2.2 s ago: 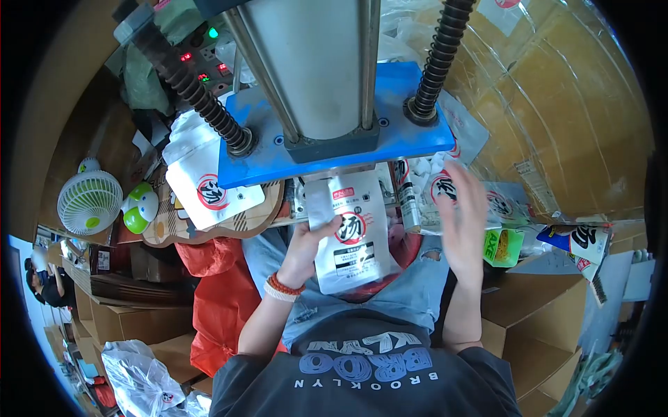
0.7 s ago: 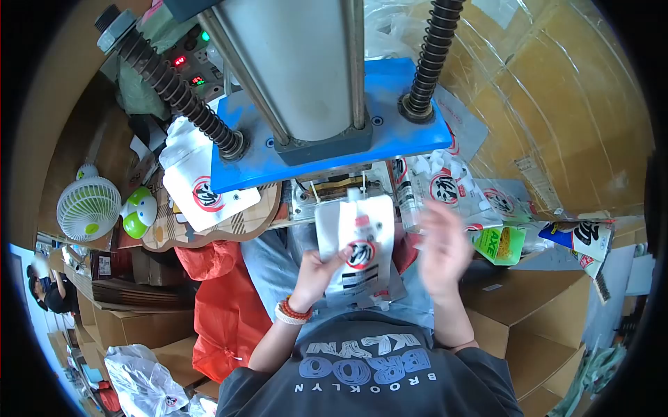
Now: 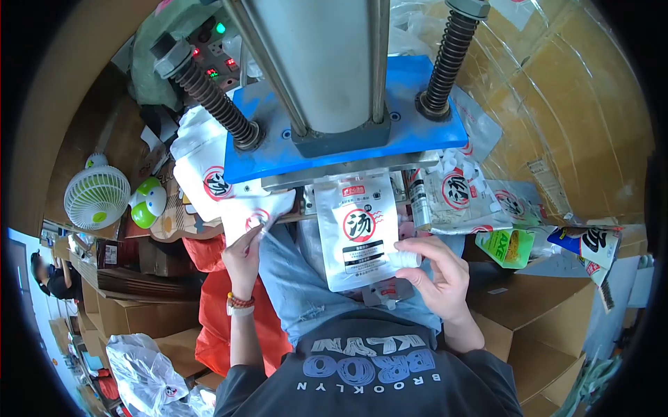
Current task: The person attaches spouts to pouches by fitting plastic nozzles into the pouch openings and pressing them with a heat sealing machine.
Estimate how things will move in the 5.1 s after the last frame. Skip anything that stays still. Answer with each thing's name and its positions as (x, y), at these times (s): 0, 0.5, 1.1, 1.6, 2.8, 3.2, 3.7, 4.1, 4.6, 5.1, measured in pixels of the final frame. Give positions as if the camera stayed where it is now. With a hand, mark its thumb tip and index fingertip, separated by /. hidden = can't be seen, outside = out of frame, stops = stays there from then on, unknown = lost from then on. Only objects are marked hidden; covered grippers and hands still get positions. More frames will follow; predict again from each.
white printed pouch: (254, 219) (337, 264) (357, 226) (357, 226) hidden hidden hidden hidden hidden hidden
white printed pouch: (216, 182) (216, 182) (212, 184) (293, 242) (357, 233) (357, 233) (357, 233) (357, 233) hidden hidden
white printed pouch: hidden hidden hidden (215, 189) (260, 225) (334, 281) (356, 231) stops
white printed pouch: hidden hidden hidden hidden (214, 186) (214, 186) (214, 186) (245, 217) (337, 298) (357, 228)
white plastic spout: (406, 259) (368, 272) hidden hidden hidden hidden hidden hidden hidden hidden
white plastic spout: hidden hidden (435, 184) (344, 257) hidden hidden hidden hidden hidden hidden
white plastic spout: hidden hidden hidden hidden (404, 249) (373, 281) hidden hidden hidden hidden
white plastic spout: hidden hidden hidden hidden hidden hidden (471, 247) (436, 256) (371, 321) hidden
left hand: (257, 240)/(256, 224) (337, 281)/(338, 273) (277, 200)/(250, 182) (285, 270)/(295, 252) (265, 251)/(264, 235) (333, 285)/(337, 272) (340, 207)/(344, 205) (262, 233)/(254, 218) (320, 303)/(326, 293) (325, 209)/(322, 202)
right hand: (396, 275)/(402, 250) (368, 287)/(368, 258) (442, 191)/(441, 174) (346, 281)/(353, 252) (398, 257)/(408, 236) (364, 306)/(367, 262) (466, 258)/(488, 226) (432, 270)/(441, 243) (373, 322)/(362, 305) (443, 209)/(448, 191)

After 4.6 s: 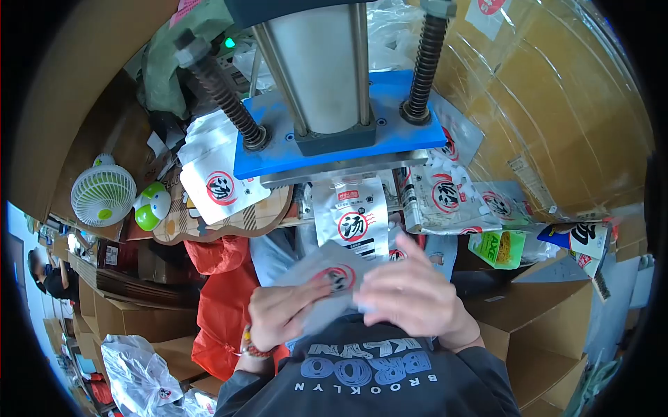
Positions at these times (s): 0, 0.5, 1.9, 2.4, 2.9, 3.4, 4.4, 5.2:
white printed pouch: (332, 281) (352, 228) (352, 228) hidden hidden hidden hidden hidden
white printed pouch: (220, 188) (220, 188) (349, 259) (352, 227) (351, 230) hidden hidden hidden
white printed pouch: hidden hidden (222, 187) (222, 187) (263, 227) (309, 265) (355, 226) (355, 226)
white printed pouch: hidden hidden hidden hidden (219, 187) (219, 187) (219, 187) (337, 270)
white plastic spout: hidden hidden hidden hidden (425, 219) (356, 282) hidden (350, 191)
white plastic spout: hidden hidden hidden hidden hidden hidden (439, 224) (375, 282)
left hand: (316, 291)/(322, 281) (322, 210)/(319, 205) (351, 263)/(354, 255) (325, 213)/(321, 204) (259, 249)/(257, 240) (300, 289)/(310, 276) (276, 203)/(250, 187) (318, 291)/(330, 277)
right hand: (365, 304)/(353, 283) (433, 212)/(438, 195) (360, 246)/(367, 210) (428, 216)/(429, 208) (423, 229)/(433, 205) (362, 296)/(355, 278) (436, 232)/(435, 218) (376, 288)/(372, 275)

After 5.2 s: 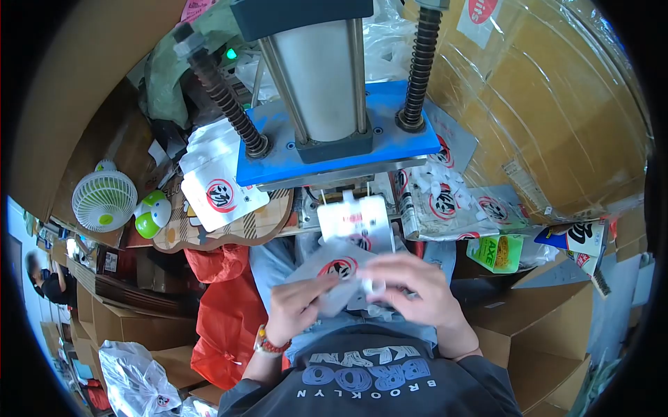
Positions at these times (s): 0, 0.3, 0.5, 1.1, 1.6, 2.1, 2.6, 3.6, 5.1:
white printed pouch: (336, 273) (356, 260) (353, 240) (348, 232) (348, 232) hidden hidden hidden hidden
white printed pouch: (220, 195) (220, 195) (220, 195) (242, 230) (333, 281) (322, 248) (358, 250) (348, 222) hidden
white printed pouch: hidden hidden hidden (220, 195) (220, 195) (220, 195) (220, 195) (291, 249) (350, 234)
white printed pouch: hidden hidden hidden hidden hidden hidden hidden (218, 194) (328, 302)
white plastic spout: (374, 285) (369, 240) (346, 190) hidden hidden hidden hidden hidden hidden
white plastic spout: hidden hidden hidden (431, 209) (373, 310) (408, 257) (352, 199) hidden hidden
left hand: (318, 296)/(330, 282) (344, 271)/(348, 267) (337, 234)/(343, 234) (262, 248)/(254, 233) (304, 300)/(320, 283) (304, 286)/(321, 265) (342, 250)/(346, 251) (289, 281)/(297, 266) (315, 309)/(327, 295)
right hand: (375, 291)/(370, 278) (377, 268)/(383, 226) (430, 207)/(435, 182) (426, 221)/(432, 205) (372, 324)/(376, 299) (392, 274)/(401, 250) (404, 227)/(415, 187) (350, 287)/(336, 278) (365, 329)/(354, 306)

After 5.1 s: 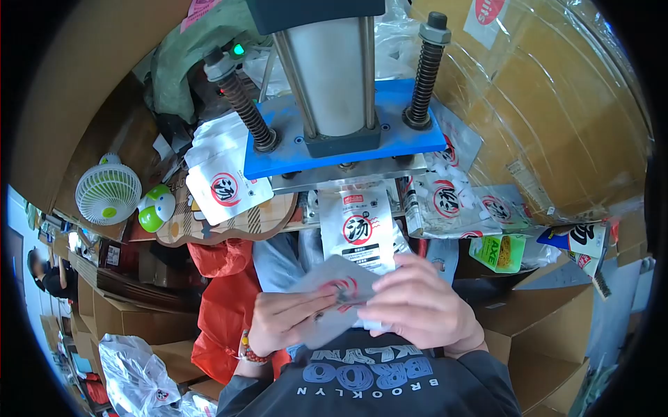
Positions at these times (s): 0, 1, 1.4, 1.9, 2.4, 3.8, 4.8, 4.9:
white printed pouch: (334, 295) (353, 217) (353, 217) hidden hidden hidden hidden hidden
white printed pouch: (224, 189) (265, 229) (324, 261) (357, 248) (357, 231) hidden hidden hidden
white printed pouch: hidden (225, 186) (225, 186) (225, 186) (225, 186) (327, 254) (356, 230) (356, 230)
white printed pouch: hidden hidden hidden hidden hidden (227, 186) (238, 199) (248, 220)
white plastic spout: hidden (424, 219) (366, 288) (372, 221) hidden hidden hidden hidden
left hand: (319, 304)/(332, 289) (265, 246)/(266, 234) (315, 282)/(320, 267) (347, 263)/(346, 256) (320, 208)/(315, 201) (315, 287)/(328, 269) (278, 228)/(260, 204) (272, 237)/(265, 222)
right hand: (370, 323)/(359, 300) (413, 234)/(422, 205) (373, 296)/(366, 268) (384, 249)/(385, 208) (425, 198)/(429, 182) (395, 288)/(381, 268) (435, 204)/(440, 190) (439, 204)/(446, 186)

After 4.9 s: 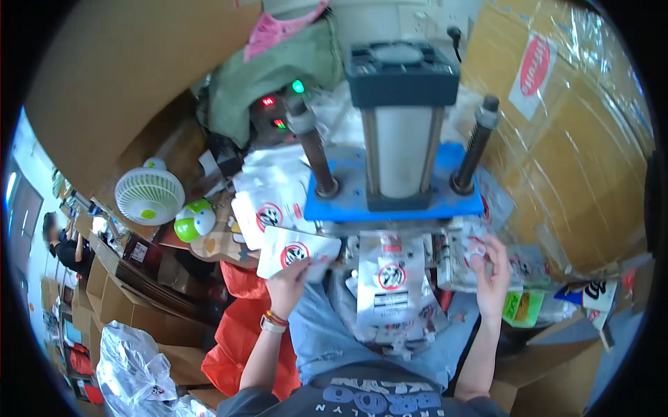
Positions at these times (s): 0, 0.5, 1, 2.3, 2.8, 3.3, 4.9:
white printed pouch: (295, 254) (389, 319) (393, 277) hidden hidden hidden hidden
white printed pouch: (269, 215) (269, 215) (269, 215) (393, 278) (396, 278) (396, 278) hidden
white printed pouch: hidden hidden hidden (273, 220) (307, 264) (387, 315) hidden
white plastic spout: (476, 249) (399, 339) hidden hidden hidden hidden hidden
white plastic spout: hidden hidden hidden hidden (454, 293) (409, 304) hidden
left hand: (310, 271)/(306, 257) (366, 328)/(373, 318) (377, 264)/(380, 261) (382, 269)/(384, 264) (306, 283)/(305, 277) (371, 317)/(371, 314) (374, 327)/(371, 315)
right hand: (470, 261)/(478, 245) (395, 351)/(401, 323) (457, 269)/(460, 258) (458, 268)/(461, 261) (443, 303)/(455, 286) (403, 323)/(412, 286) (465, 386)/(511, 348)

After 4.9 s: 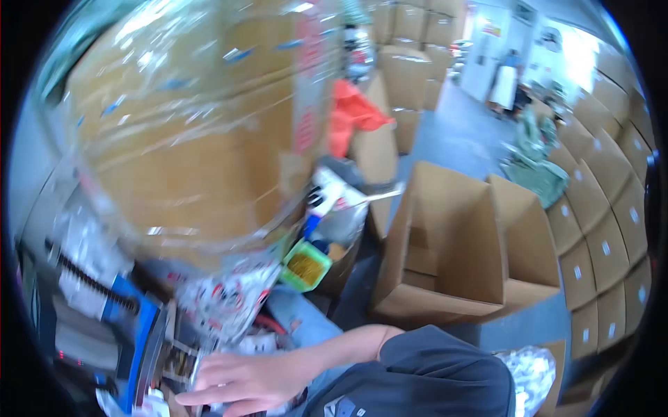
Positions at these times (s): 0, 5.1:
left hand: outside/(229, 413) outside
right hand: outside/(184, 402) (223, 340)/(217, 326)

